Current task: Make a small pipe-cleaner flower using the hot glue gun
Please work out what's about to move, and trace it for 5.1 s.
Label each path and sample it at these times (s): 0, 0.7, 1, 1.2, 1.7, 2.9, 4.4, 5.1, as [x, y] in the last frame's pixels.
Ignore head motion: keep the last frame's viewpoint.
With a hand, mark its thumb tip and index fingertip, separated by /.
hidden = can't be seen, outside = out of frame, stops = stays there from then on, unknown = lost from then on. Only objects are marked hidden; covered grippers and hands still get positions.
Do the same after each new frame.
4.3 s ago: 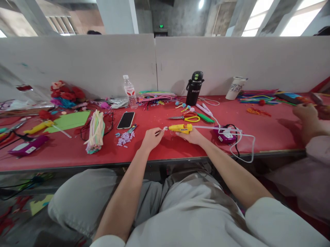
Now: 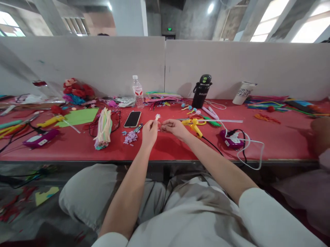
right hand: [162, 127]/[162, 125] [168, 128]/[168, 129] [169, 128]/[168, 130] [169, 128]/[169, 130] [171, 125]/[171, 127] [173, 123]/[172, 124] [175, 122]/[175, 125] [187, 131]/[191, 129]

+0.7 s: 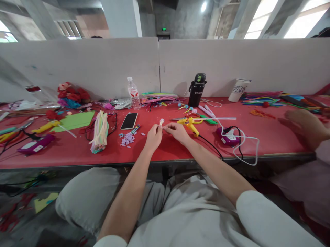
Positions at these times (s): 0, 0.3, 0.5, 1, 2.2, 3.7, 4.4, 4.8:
yellow hot glue gun: [190, 123] [190, 123] [190, 123] [190, 123] [190, 123] [190, 123] [187, 123] [181, 128]
small pink pipe-cleaner flower: [162, 121] [163, 121] [162, 121] [162, 123] [165, 124] [164, 124] [164, 128] [163, 128]
right hand: [164, 128]/[164, 130] [165, 128]/[164, 131] [165, 129]/[165, 130] [167, 125]/[167, 127] [169, 123]/[168, 125] [171, 122]/[171, 126] [184, 131]/[187, 129] [178, 134]/[178, 135]

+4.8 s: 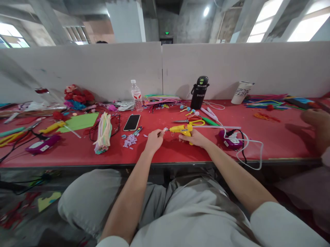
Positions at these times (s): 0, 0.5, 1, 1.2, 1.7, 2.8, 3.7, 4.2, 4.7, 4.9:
yellow hot glue gun: [183, 130] [183, 130] [183, 130] [183, 130] [183, 129] [188, 126] [192, 126] stops
small pink pipe-cleaner flower: [166, 130] [166, 130] [166, 130] [166, 130] [166, 129] [166, 128] [167, 128] [146, 117] [148, 118] [148, 118]
left hand: [163, 131]/[164, 136] [165, 132]/[164, 137] [165, 132]/[164, 137] [165, 132]/[164, 137] [165, 131]/[165, 136] [165, 131]/[164, 135] [166, 130]/[165, 135] [144, 120]/[146, 123] stops
right hand: [180, 135]/[180, 137] [179, 136]/[182, 139] [179, 136]/[181, 139] [179, 136]/[181, 138] [180, 136]/[179, 134] [183, 132]/[185, 127] [194, 133]/[198, 133] [143, 136]/[146, 135] [145, 133]/[145, 131] [142, 134]/[144, 133]

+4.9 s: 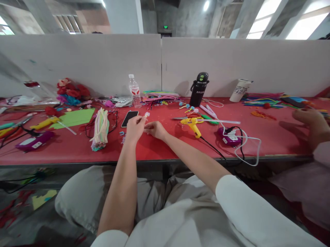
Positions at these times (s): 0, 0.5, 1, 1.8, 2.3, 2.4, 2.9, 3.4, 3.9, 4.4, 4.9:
small pink pipe-cleaner flower: [147, 115] [153, 117] [165, 121] [164, 121] [165, 123] [165, 122] [165, 123] [168, 124] [166, 125] [167, 127] [167, 128]
left hand: [145, 118]/[147, 121] [152, 120]/[154, 124] [165, 124]/[165, 129] [165, 125]/[163, 131] [165, 126]/[164, 132] [165, 126]/[164, 132] [165, 126]/[164, 132] [168, 128]/[165, 134] [165, 128]/[164, 133] [164, 130]/[165, 132] [164, 131]/[166, 132]
right hand: [141, 131]/[143, 130] [162, 128]/[163, 129] [168, 130]/[167, 127] [169, 130]/[170, 127] [168, 129]/[169, 127] [168, 129]/[169, 128] [168, 129]/[166, 129] [170, 130]/[168, 131] stops

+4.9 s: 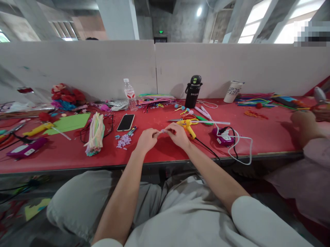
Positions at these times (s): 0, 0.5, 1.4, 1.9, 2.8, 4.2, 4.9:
yellow hot glue gun: [188, 125] [188, 125] [188, 125] [188, 125] [188, 125] [187, 125] [177, 128]
right hand: [164, 131]/[164, 132] [165, 130]/[165, 133] [165, 131]/[166, 132] [165, 132]/[166, 133] [165, 132]/[166, 133] [185, 132]/[192, 130] [174, 134]/[176, 137]

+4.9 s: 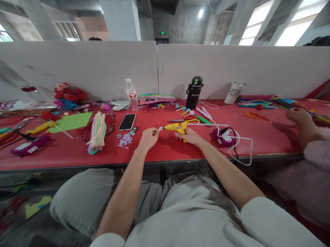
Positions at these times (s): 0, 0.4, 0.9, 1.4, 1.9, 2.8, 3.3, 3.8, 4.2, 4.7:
yellow hot glue gun: [178, 128] [178, 128] [178, 128] [178, 128] [178, 128] [186, 125] stops
small pink pipe-cleaner flower: [160, 129] [160, 129] [161, 128] [161, 128] [161, 129] [163, 126] [161, 122] [127, 110] [133, 112] [133, 114]
left hand: [159, 131]/[160, 133] [160, 130]/[161, 133] [160, 131]/[160, 133] [160, 131]/[160, 133] [160, 131]/[160, 134] [161, 129]/[160, 133] [159, 125]/[161, 128] [126, 115]/[129, 118] [131, 117]/[134, 119] [131, 118]/[135, 120]
right hand: [175, 134]/[176, 137] [175, 134]/[177, 137] [175, 134]/[177, 136] [175, 135]/[177, 136] [175, 134]/[177, 135] [186, 132]/[192, 128] [173, 142]/[173, 143] [133, 141]/[133, 140] [134, 139]/[134, 141] [133, 138]/[133, 140]

